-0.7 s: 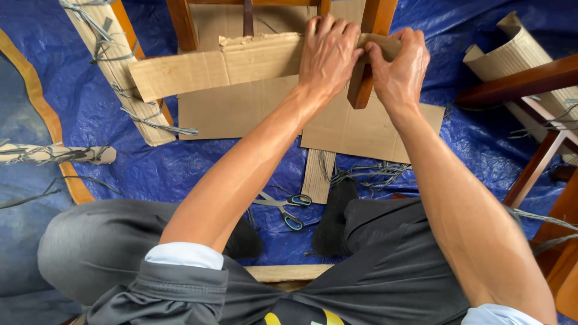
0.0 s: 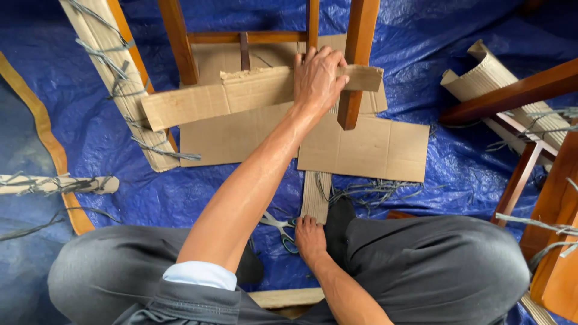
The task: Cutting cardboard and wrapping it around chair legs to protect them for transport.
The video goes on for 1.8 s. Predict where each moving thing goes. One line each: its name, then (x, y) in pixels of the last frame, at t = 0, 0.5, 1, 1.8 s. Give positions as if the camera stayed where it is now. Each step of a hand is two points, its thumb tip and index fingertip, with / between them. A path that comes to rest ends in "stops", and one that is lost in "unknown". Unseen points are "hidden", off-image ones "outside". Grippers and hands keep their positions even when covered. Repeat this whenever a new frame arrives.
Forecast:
long cardboard strip: (260, 90) (258, 102) (290, 101) (264, 97)
scissors with black and teal handles: (281, 227) (281, 227) (267, 240) (289, 203)
left hand: (345, 80)/(341, 70) (334, 81)/(327, 75) (330, 87)/(322, 81) (289, 83)/(286, 77)
right hand: (302, 231)/(303, 224) (280, 248)/(292, 232) (281, 248)/(286, 243) (339, 213)/(324, 198)

